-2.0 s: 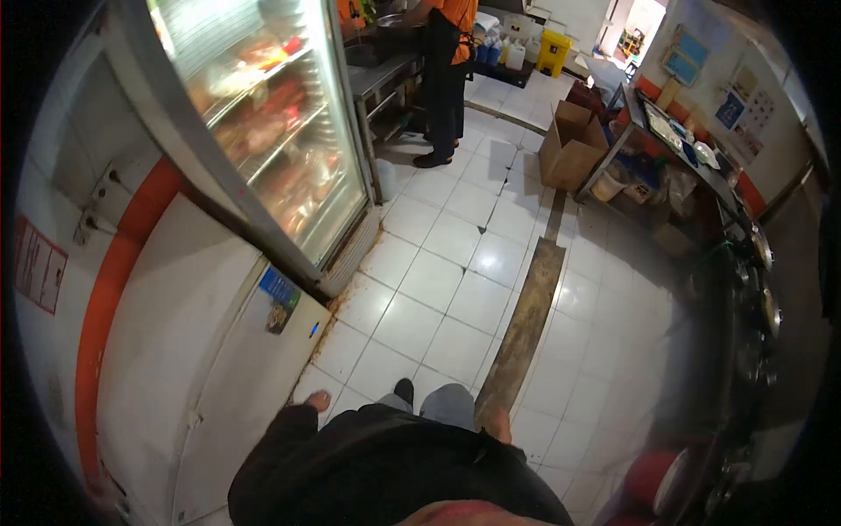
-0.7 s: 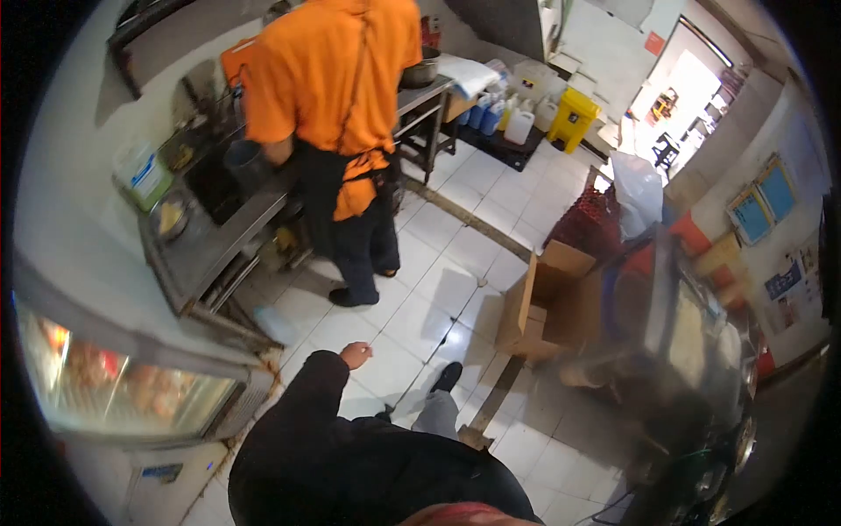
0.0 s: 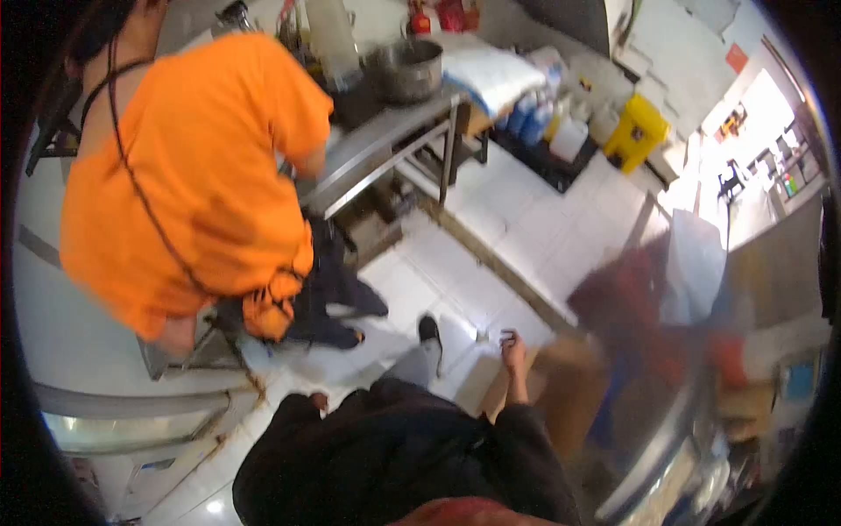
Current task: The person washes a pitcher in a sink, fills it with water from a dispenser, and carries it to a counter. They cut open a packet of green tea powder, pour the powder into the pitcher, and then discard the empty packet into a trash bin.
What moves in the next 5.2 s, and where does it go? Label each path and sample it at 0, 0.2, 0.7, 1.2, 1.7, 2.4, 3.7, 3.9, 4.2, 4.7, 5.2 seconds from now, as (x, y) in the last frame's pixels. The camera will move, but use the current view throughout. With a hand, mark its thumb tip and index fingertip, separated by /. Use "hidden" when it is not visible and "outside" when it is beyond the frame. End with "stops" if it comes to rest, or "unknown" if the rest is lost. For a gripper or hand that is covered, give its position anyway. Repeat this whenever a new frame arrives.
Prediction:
large clear plastic pitcher: (344, 74) (344, 74) (344, 74) (344, 74) (344, 74) (344, 66) (316, 97) (327, 88) (326, 96) (365, 84) (425, 170)
tall cream plastic pitcher: (331, 29) (331, 29) (331, 29) (331, 29) (329, 28) (334, 21) (350, 25) (358, 44) (358, 43) (352, 31) (356, 41)
left hand: (330, 388)/(332, 389) (359, 350)/(359, 352) (425, 181)/(431, 194) (367, 105)/(376, 111) (344, 90)/(351, 90) (331, 80)/(334, 76) (316, 120)/(316, 121) (329, 100)/(321, 104) (360, 107)/(349, 106) (413, 103)/(398, 98) (492, 191)/(465, 202)
right hand: (504, 340)/(502, 332) (489, 286)/(485, 280) (488, 105)/(484, 106) (349, 26)/(340, 21) (325, 66)/(319, 69) (330, 54)/(330, 52) (334, 53)/(334, 52) (336, 73)/(335, 75) (331, 62)/(327, 64) (335, 65)/(325, 67) (389, 100)/(369, 113)

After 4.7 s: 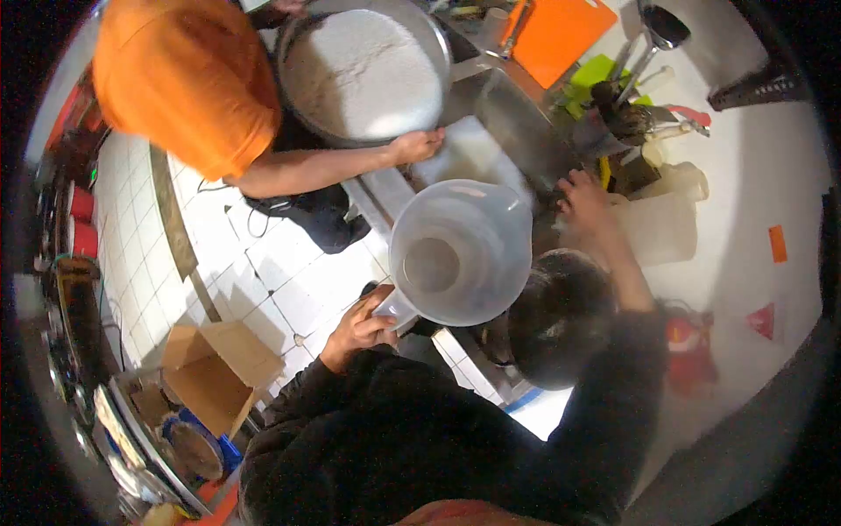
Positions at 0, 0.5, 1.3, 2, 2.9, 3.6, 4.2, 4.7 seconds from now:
large clear plastic pitcher: (457, 255) (212, 325) (102, 194) (153, 59) outside outside outside outside
tall cream plastic pitcher: (641, 230) (626, 238) stops
clear plastic measuring jug: (429, 42) (429, 42) (429, 42) (429, 42) (388, 24) (435, 88) (367, 87) (354, 31)
left hand: (400, 335)/(387, 313) (195, 383)/(194, 352) (112, 236)/(110, 234) (143, 81)/(141, 82) outside outside outside outside
right hand: (562, 201)/(559, 183) (225, 299)/(226, 265) (112, 174)/(115, 164) (166, 63)/(177, 56) outside (409, 79)/(425, 87) (370, 95)/(387, 96) outside

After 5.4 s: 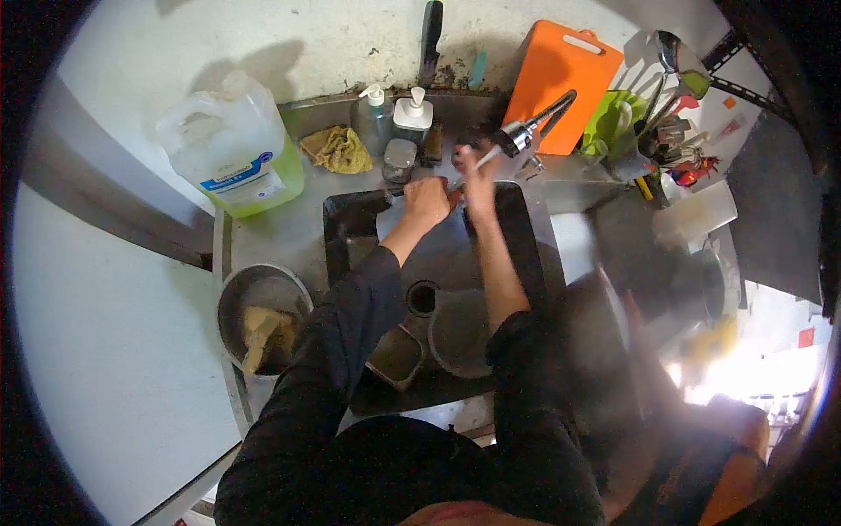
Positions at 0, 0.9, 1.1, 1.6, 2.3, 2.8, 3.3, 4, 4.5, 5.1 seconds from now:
large clear plastic pitcher: (427, 231) (418, 227) (413, 229) (438, 214) (443, 210) (396, 252) (429, 243) (439, 223) (383, 215) (358, 243)
clear plastic measuring jug: (463, 331) (463, 331) (463, 331) (463, 331) (463, 331) (463, 331) (463, 331) (466, 331) (444, 254) (431, 253)
left hand: (450, 193)/(440, 188) (393, 204)/(387, 211) (375, 196)/(374, 207) (443, 220)/(428, 211) (459, 218)/(448, 209) (355, 239)/(364, 250) (403, 225)/(395, 227) (385, 207)/(388, 218) (348, 262)/(350, 263) (341, 291)/(343, 296)
right hand: (463, 145)/(466, 146) (440, 182)/(442, 190) (443, 209)/(455, 205) (457, 177)/(454, 197) (462, 163)/(456, 177) (464, 167)/(456, 171) (477, 157)/(465, 154) (495, 305)/(500, 298) (475, 255)/(481, 246) (463, 247)/(475, 235)

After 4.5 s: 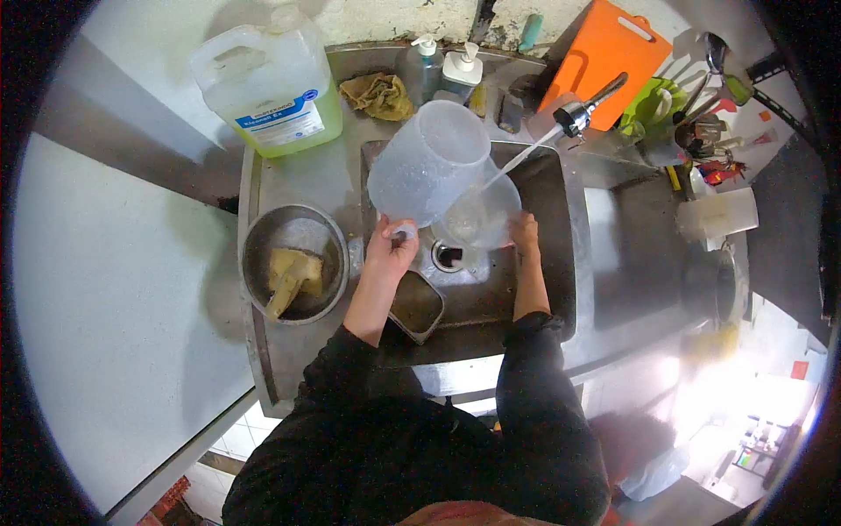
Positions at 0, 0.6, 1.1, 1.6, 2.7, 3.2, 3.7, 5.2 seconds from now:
large clear plastic pitcher: (427, 164) (399, 190) (448, 272) (313, 479) (266, 509) (178, 483) (122, 454) (74, 397)
clear plastic measuring jug: (478, 210) (467, 207) (451, 210) hidden hidden hidden hidden hidden
left hand: (386, 208)/(389, 209) (376, 237)/(379, 243) (388, 296)/(405, 312) (279, 472)/(287, 452) (263, 500)/(263, 500) (210, 491)/(212, 489) (125, 459)/(126, 459) (71, 390)/(71, 389)
right hand: (508, 215)/(514, 208) (499, 205)/(512, 195) (534, 260)/(509, 237) (401, 351)/(409, 327) (177, 422)/(178, 414) (128, 445)/(126, 440) (136, 394)/(138, 388) (67, 349)/(69, 349)

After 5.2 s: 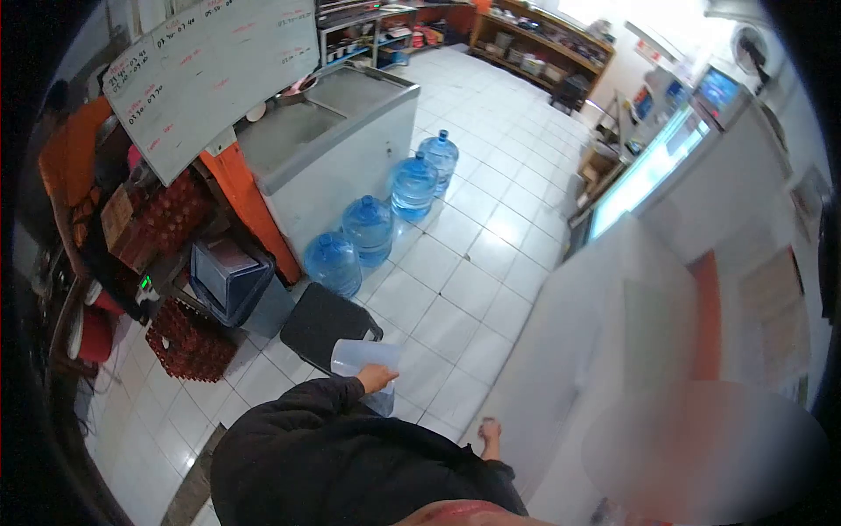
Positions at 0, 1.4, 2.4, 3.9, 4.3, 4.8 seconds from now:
large clear plastic pitcher: (365, 368) (502, 141) (592, 99) (648, 111) stops
left hand: (386, 378)/(393, 371) (509, 143)/(498, 140) (590, 94)/(586, 92) (648, 111)/(650, 112) stops
right hand: (482, 419)/(481, 417) (584, 152)/(583, 152) (640, 122)/(643, 124) (653, 112)/(657, 114) stops

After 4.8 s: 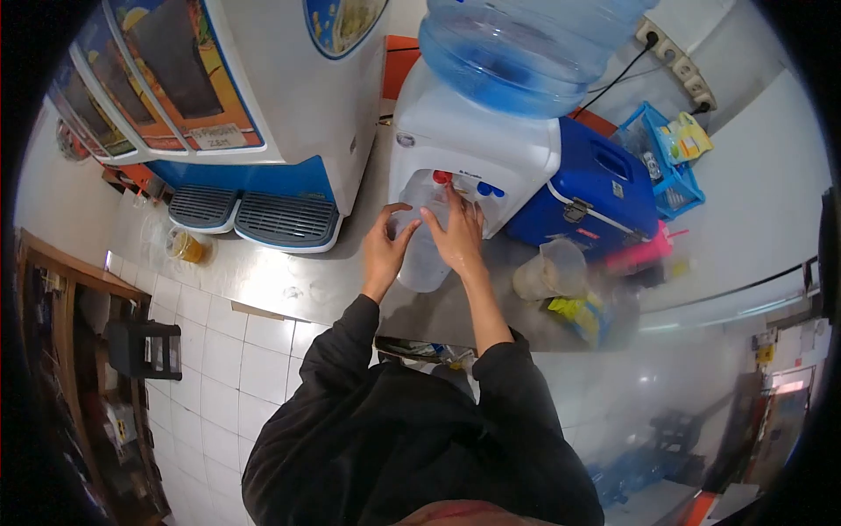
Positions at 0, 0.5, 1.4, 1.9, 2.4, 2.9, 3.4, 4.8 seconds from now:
left hand: (416, 219)/(404, 208) (422, 213)/(415, 202) (418, 231)/(413, 220) (423, 237)/(417, 225) (435, 244)/(420, 225) (439, 251)/(421, 225) (438, 251)/(420, 224) (428, 255)/(409, 225)
right hand: (428, 207)/(451, 181) (426, 206)/(452, 182) (449, 209)/(449, 191) (447, 210)/(450, 189) (450, 210)/(451, 188) (451, 212)/(450, 187) (452, 211)/(450, 189) (445, 209)/(444, 187)

